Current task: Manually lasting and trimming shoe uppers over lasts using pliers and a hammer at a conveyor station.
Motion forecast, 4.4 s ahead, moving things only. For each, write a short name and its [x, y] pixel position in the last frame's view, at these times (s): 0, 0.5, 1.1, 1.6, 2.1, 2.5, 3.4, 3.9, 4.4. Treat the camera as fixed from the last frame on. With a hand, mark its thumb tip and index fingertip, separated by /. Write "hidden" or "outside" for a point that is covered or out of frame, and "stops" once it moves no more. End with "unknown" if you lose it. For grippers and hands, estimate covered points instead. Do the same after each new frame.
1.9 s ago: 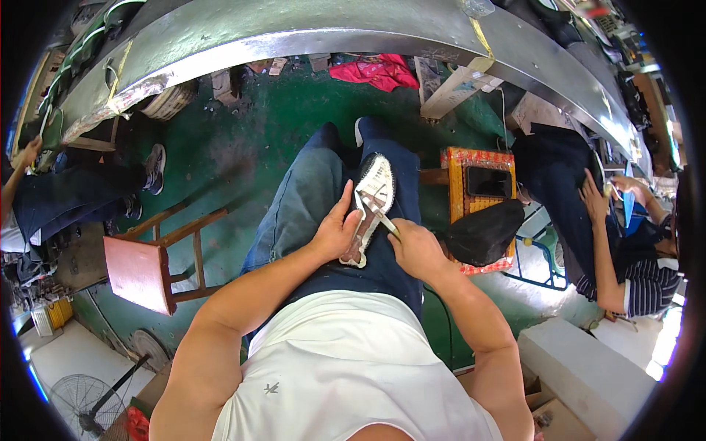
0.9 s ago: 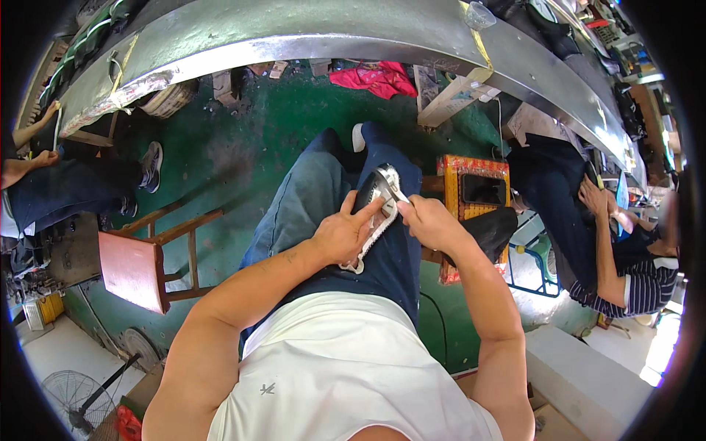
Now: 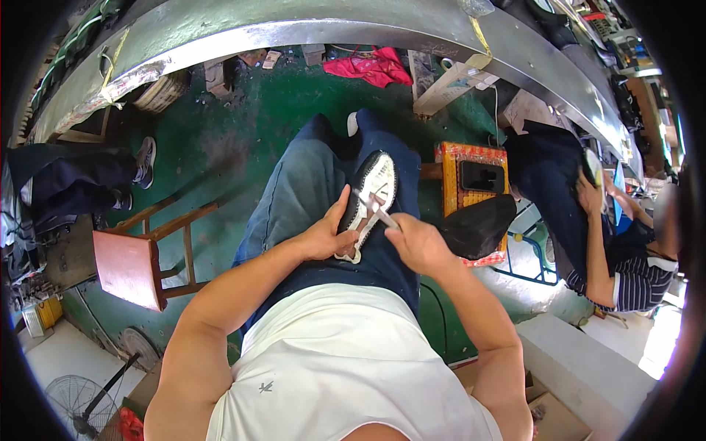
metal lasting pliers: [383, 215] [396, 202] [515, 44] [508, 40] [510, 45] [507, 48] [430, 68] [426, 193] [380, 227]
black loafer on a last: [368, 204] [362, 202] outside outside outside stops
black ankle boot marked 9: hidden hidden outside outside outside outside outside [346, 145] [351, 175]
left hand: [357, 235]/[343, 186] [353, 232]/[342, 187] outside outside outside outside outside [303, 138]/[330, 137] [311, 171]/[331, 173]
right hand: [385, 234]/[398, 233] [404, 221]/[410, 227] [512, 48]/[525, 52] [509, 47]/[522, 49] [511, 53]/[524, 53] [510, 57]/[523, 54] [463, 59]/[414, 77] [419, 197]/[413, 199] [397, 252]/[401, 229]

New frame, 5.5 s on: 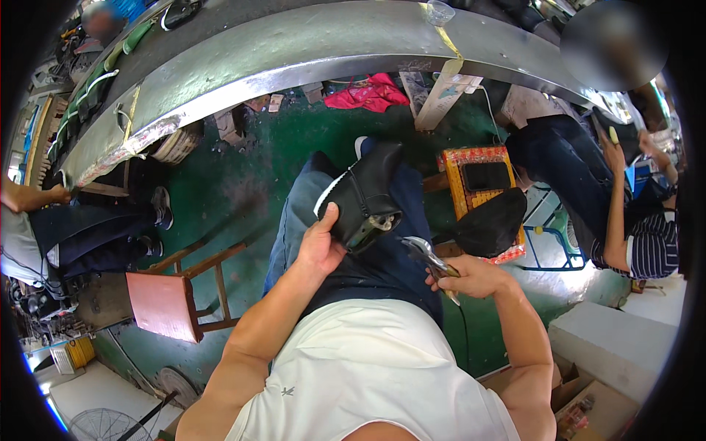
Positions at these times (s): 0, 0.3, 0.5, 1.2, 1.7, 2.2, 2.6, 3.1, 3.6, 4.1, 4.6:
metal lasting pliers: [430, 259] [446, 241] [437, 227] [403, 175] [417, 195] [410, 211] [399, 189] [445, 15] outside [300, 3] [310, 2]
black ankle boot marked 9: [362, 198] [376, 201] [381, 199] [370, 216] [364, 221] [357, 218] [358, 193] outside outside stops
left hand: [332, 204]/[346, 202] [317, 199]/[324, 157] [329, 185]/[327, 141] [370, 200]/[360, 162] [356, 183]/[352, 161] [336, 179]/[336, 163] [294, 149]/[305, 134] [262, 105]/[274, 100] [234, 25]/[239, 27] outside [189, 11]/[176, 24]
right hand: [438, 282]/[435, 282] [455, 194]/[417, 218] [434, 212]/[401, 207] [389, 210]/[397, 180] [409, 212]/[409, 210] [393, 236]/[401, 227] [388, 238]/[393, 209] outside outside [319, 8]/outside [325, 9]/outside

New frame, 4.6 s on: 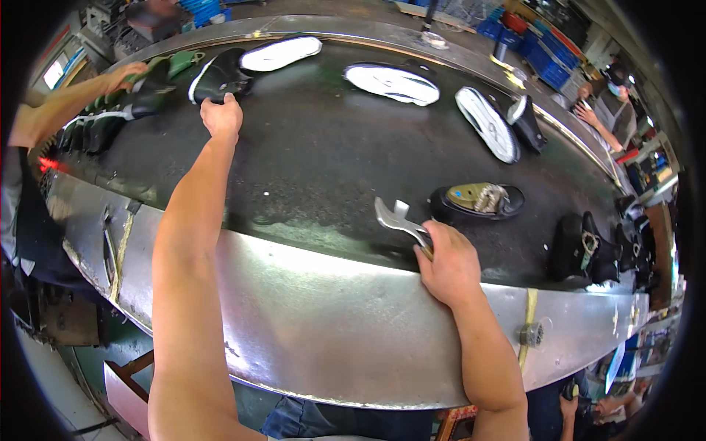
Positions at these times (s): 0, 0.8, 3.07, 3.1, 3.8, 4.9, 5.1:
metal lasting pliers: [404, 225] [419, 234] outside outside [262, 407] [264, 418] [288, 422]
black ankle boot with white insole: [218, 77] [245, 75] [213, 113] stops
black ankle boot with cord loop: [149, 93] [149, 93] [253, 360] [247, 346] [244, 290] [251, 300] [249, 305]
left hand: [229, 92]/[208, 99] [246, 93]/[239, 94] [244, 369]/[215, 358] [242, 353]/[203, 334] [244, 288]/[209, 245] [257, 302]/[211, 255] [261, 307]/[212, 258]
right hand: [419, 251]/[427, 227] [428, 255]/[433, 233] outside outside [259, 425]/[266, 425] [260, 427]/[247, 418] [287, 434]/[276, 429]

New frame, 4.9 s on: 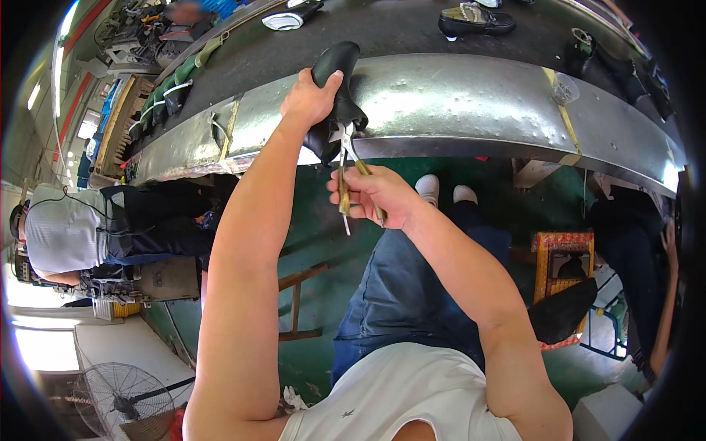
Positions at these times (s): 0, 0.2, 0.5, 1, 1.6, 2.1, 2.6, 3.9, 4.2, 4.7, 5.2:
metal lasting pliers: [350, 168] [372, 176] [381, 187] [467, 260] [464, 275] [498, 285] [477, 271] [494, 273] [490, 285] [465, 313] [472, 309]
black ankle boot with cord loop: [335, 97] [335, 100] [326, 93] [440, 208] [440, 279] [451, 278] [450, 279] [454, 283] [451, 285] [458, 283] [463, 287]
left hand: [338, 75]/[304, 74] [340, 79]/[305, 75] [344, 72]/[311, 78] [421, 247]/[430, 193] [442, 281]/[441, 227] [460, 261]/[452, 224] [456, 242]/[460, 226] [446, 269]/[434, 250] [436, 298]/[434, 260] [445, 314]/[433, 268] [454, 318]/[433, 276]
right hand: [346, 175]/[336, 179] [373, 191]/[363, 197] [388, 214]/[381, 215] [487, 215]/[444, 236] [448, 298]/[459, 276] [486, 299]/[484, 287] [472, 289]/[471, 292] [479, 286]/[483, 287] [483, 308]/[482, 297] [484, 329]/[485, 307] [488, 327]/[485, 303]

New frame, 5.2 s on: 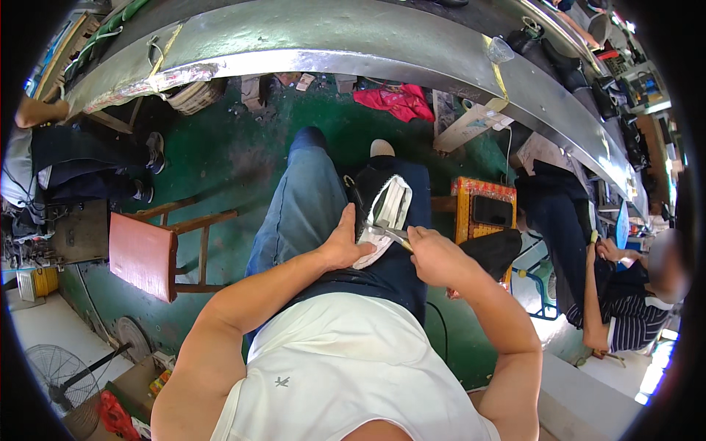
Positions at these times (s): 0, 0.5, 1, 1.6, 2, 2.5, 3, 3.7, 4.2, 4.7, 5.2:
metal lasting pliers: [394, 235] [384, 232] [398, 230] [419, 226] [405, 216] [393, 234] [438, 239] [410, 248] [419, 239] [406, 227] [400, 229]
black ankle boot with cord loop: [382, 218] [374, 216] [379, 213] [379, 216] [382, 217] [383, 219] [376, 184] [395, 223] [398, 221] [390, 223] [387, 215]
left hand: [373, 249]/[349, 207] [350, 205]/[360, 205] [358, 206]/[355, 199] [372, 227]/[379, 200] [373, 236]/[382, 210] [369, 249]/[355, 208] [383, 187]/[374, 144] [378, 233]/[372, 224] [384, 234]/[382, 222] [369, 213]/[374, 204] [383, 213]/[374, 188]
right hand: [413, 254]/[408, 229] [398, 253]/[403, 244] [409, 252]/[413, 230] [423, 243]/[429, 245] [407, 221]/[414, 228] [401, 249]/[409, 257] [431, 262]/[428, 256] [421, 276]/[422, 248] [434, 268]/[428, 251] [427, 254]/[434, 249] [405, 250]/[411, 243]

